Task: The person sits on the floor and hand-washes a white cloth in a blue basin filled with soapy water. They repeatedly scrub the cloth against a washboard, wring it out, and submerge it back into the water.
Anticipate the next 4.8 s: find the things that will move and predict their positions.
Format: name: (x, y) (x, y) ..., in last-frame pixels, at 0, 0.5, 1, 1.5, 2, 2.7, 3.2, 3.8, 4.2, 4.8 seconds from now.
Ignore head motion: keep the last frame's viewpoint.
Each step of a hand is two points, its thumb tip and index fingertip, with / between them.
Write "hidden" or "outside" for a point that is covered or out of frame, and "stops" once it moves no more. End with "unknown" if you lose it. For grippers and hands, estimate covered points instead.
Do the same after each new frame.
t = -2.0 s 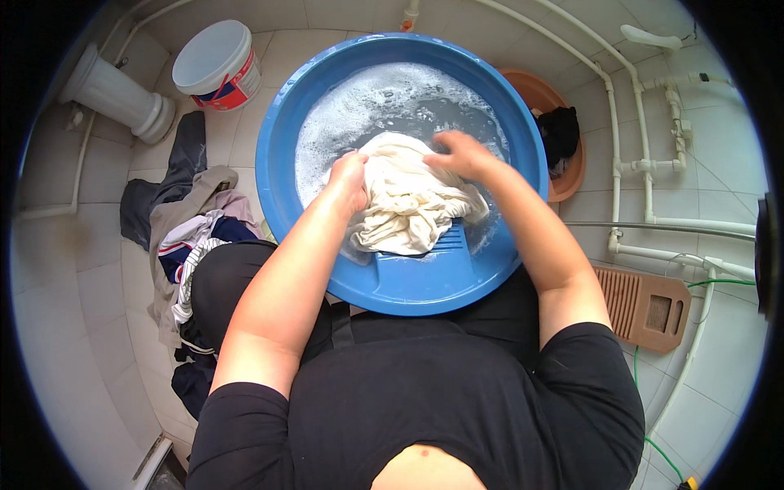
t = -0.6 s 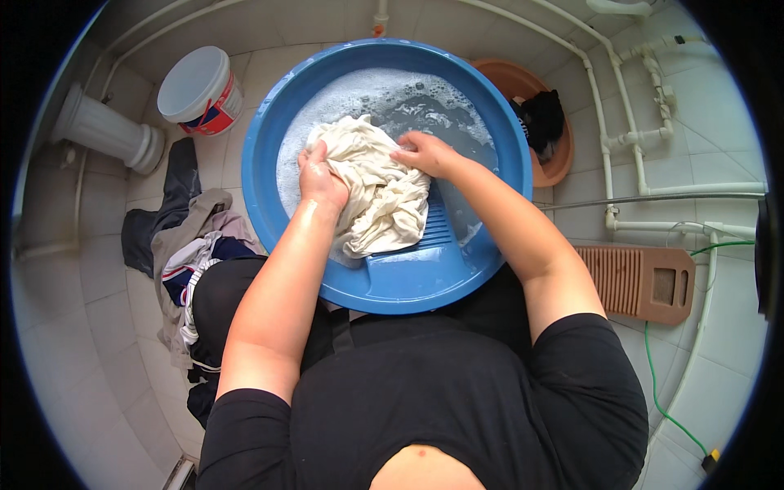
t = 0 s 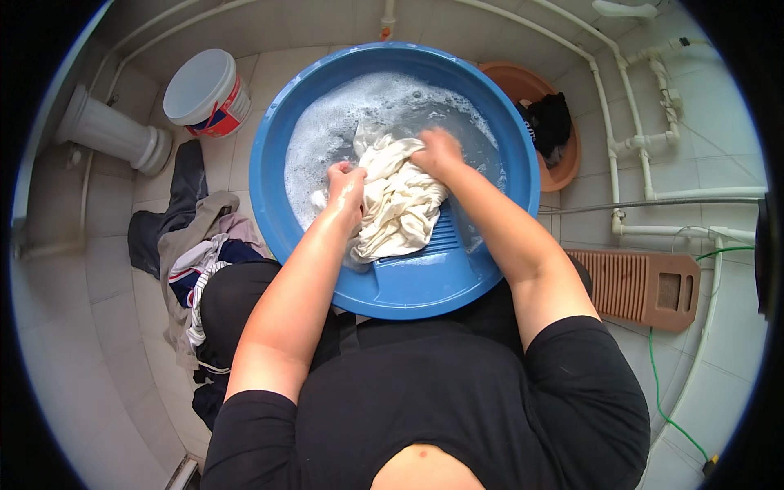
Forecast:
white cloth: (394, 198) (386, 222) (394, 215) (387, 173) (394, 188) (378, 199) (389, 190) (365, 178) (379, 224) (399, 191)
left hand: (361, 166)/(357, 164) (361, 152)/(378, 157) (384, 153)/(394, 158) (327, 149)/(324, 144) (365, 156)/(353, 139) (354, 157)/(372, 154) (353, 154)/(355, 145) (347, 151)/(367, 151) (358, 158)/(380, 158) (369, 162)/(361, 148)
right hand: (408, 158)/(415, 140) (359, 155)/(371, 165) (387, 127)/(394, 141) (457, 132)/(463, 119) (410, 147)/(420, 132) (342, 193)/(350, 191) (405, 170)/(420, 144) (340, 220)/(345, 200) (356, 187)/(358, 184) (416, 147)/(429, 143)

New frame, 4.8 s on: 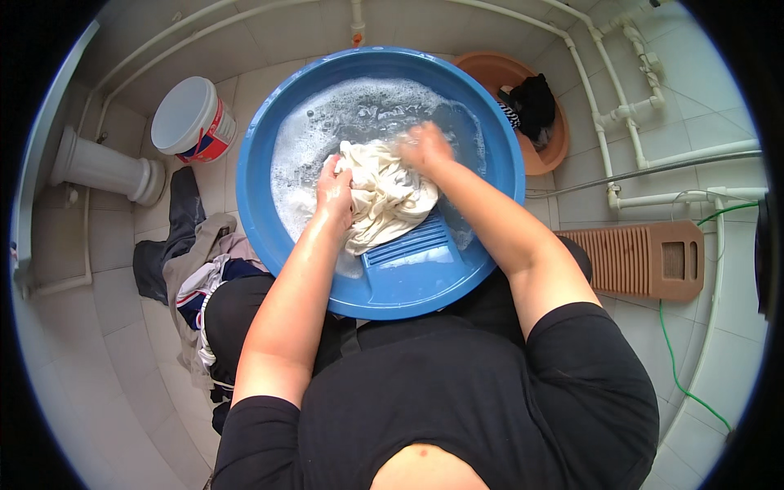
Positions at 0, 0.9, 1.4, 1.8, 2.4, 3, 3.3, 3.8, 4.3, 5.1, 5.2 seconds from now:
white cloth: (385, 194) (370, 207) (381, 196) (373, 220) (383, 193) (371, 190) (371, 212) (384, 176) (392, 158) (389, 174) (391, 170)
left hand: (351, 169)/(342, 156) (339, 155)/(370, 158) (341, 159)/(342, 151) (334, 161)/(353, 158) (338, 161)/(361, 158) (325, 149)/(351, 151) (346, 158)/(365, 159) (339, 142)/(340, 126) (385, 238)/(370, 206) (355, 186)/(361, 172) (379, 201)/(380, 193)
right hand: (396, 148)/(409, 142) (357, 145)/(366, 149) (384, 155)/(389, 142) (339, 187)/(350, 183) (384, 128)/(402, 131) (320, 239)/(334, 227) (347, 160)/(358, 165) (419, 104)/(424, 120) (422, 211)/(411, 173) (395, 174)/(414, 190) (399, 193)/(411, 184)

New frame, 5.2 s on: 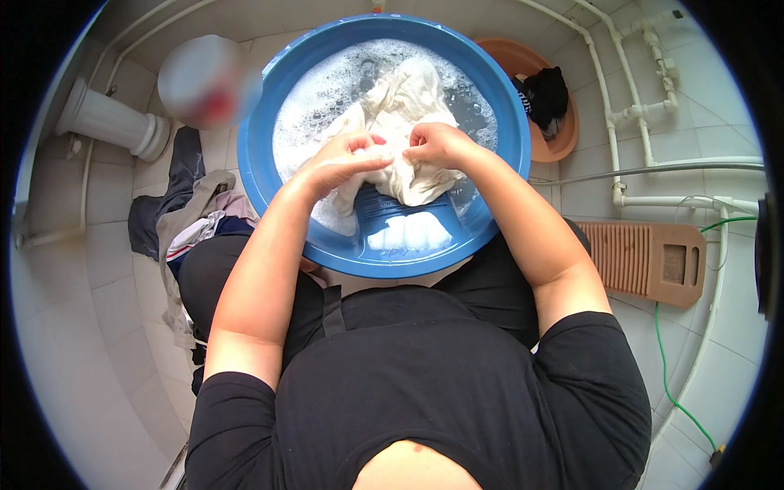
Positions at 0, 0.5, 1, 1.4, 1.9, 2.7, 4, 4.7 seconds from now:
white cloth: (398, 129) (386, 140) (400, 128) (402, 125) (375, 121) (395, 123) (390, 121) (384, 125)
left hand: (382, 155)/(385, 149) (377, 187)/(360, 174) (390, 169)/(380, 140) (397, 153)/(380, 130) (352, 113)/(359, 108) (362, 140)/(380, 143) (353, 130)/(375, 131) (355, 166)/(350, 127)
right hand: (404, 153)/(417, 148) (408, 156)/(406, 145) (453, 134)/(454, 125) (432, 122)/(436, 114) (371, 140)/(380, 123) (350, 151)/(365, 163) (351, 162)/(363, 164) (401, 162)/(397, 137)

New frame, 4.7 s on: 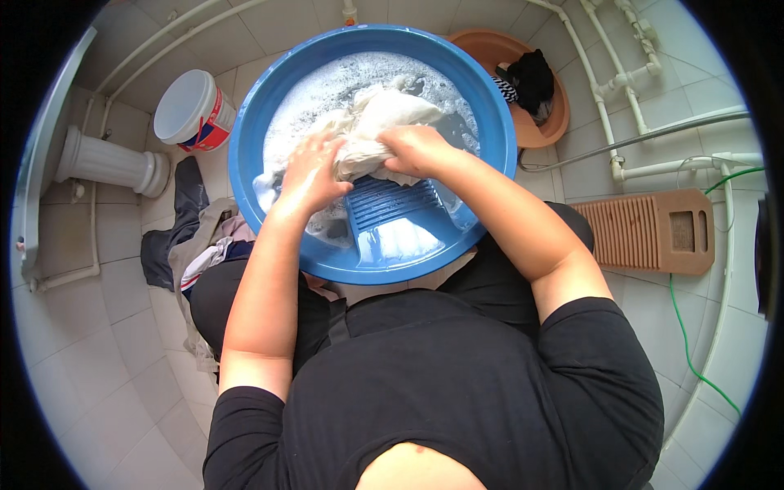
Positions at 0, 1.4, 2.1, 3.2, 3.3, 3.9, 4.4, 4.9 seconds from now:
white cloth: (368, 135) (356, 154) (350, 139) (351, 139) (357, 144) (371, 153) (367, 148) (362, 124)
left hand: (345, 179)/(335, 142) (355, 141)/(371, 139) (299, 121)/(339, 107) (324, 117)/(361, 116) (339, 125)/(366, 126) (372, 139)/(341, 114) (372, 202)/(342, 156) (363, 194)/(341, 150)
right hand: (389, 168)/(382, 145) (361, 136)/(367, 141) (397, 105)/(369, 122) (336, 192)/(333, 175) (332, 200)/(335, 187) (407, 108)/(415, 93) (400, 130)/(415, 114) (364, 64)/(353, 69)

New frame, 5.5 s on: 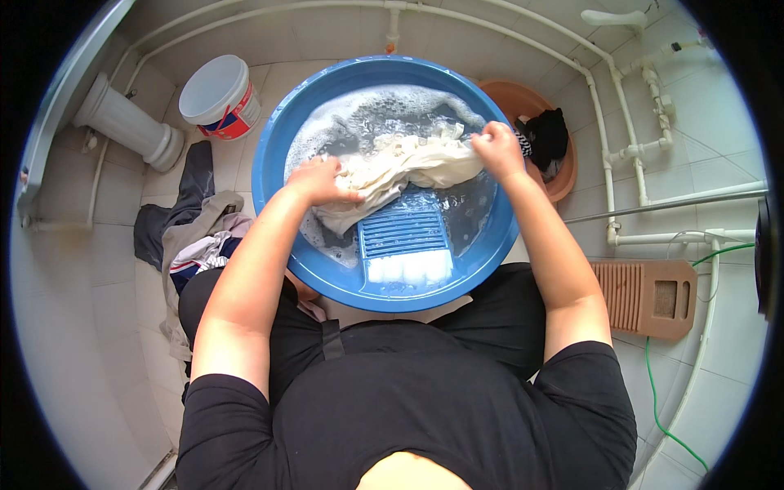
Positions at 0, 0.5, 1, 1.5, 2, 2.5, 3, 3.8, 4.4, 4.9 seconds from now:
white cloth: (394, 171) (379, 165) (392, 146) (400, 169) (399, 223) (398, 203) (395, 213) (398, 223) (397, 219) (387, 189)
left hand: (361, 205)/(339, 160) (370, 199)/(351, 161) (384, 156)/(373, 123) (346, 156)/(361, 145) (389, 199)/(385, 186) (384, 171)/(376, 169) (387, 178)/(385, 179) (386, 204)/(383, 197) (393, 193)/(390, 197) (317, 151)/(310, 164)
right hand: (472, 138)/(478, 140) (407, 177)/(415, 154) (444, 127)/(439, 142) (454, 127)/(419, 128) (402, 194)/(408, 178) (400, 170)/(406, 167) (392, 182)/(402, 182) (397, 209)/(403, 193) (393, 196)/(400, 195) (446, 156)/(437, 163)

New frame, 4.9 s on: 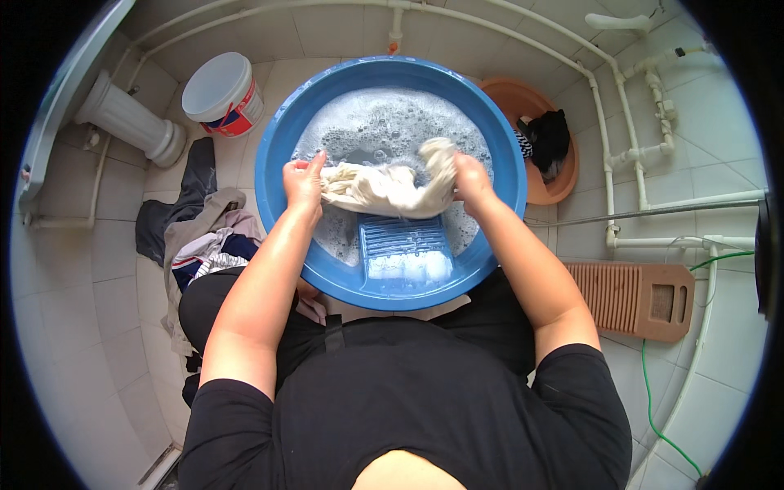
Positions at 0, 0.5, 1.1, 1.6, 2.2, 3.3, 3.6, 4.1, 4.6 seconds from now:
white cloth: (390, 189) (391, 162) (389, 172) (395, 213) (385, 207) (382, 199) (379, 202) (393, 160) (380, 163)
left hand: (320, 151)/(313, 163) (382, 184)/(374, 144) (373, 143)/(383, 134) (378, 205)/(366, 205) (382, 195)/(375, 195) (383, 189)/(374, 178) (345, 221)/(335, 193) (366, 191)/(361, 162) (360, 179)/(341, 161)
right hand: (448, 158)/(439, 164) (410, 171)/(424, 143) (400, 170)/(399, 156) (428, 187)/(426, 189) (393, 190)/(403, 190) (393, 177)/(401, 174) (402, 185)/(412, 180) (421, 173)/(428, 148) (411, 179)/(422, 158)

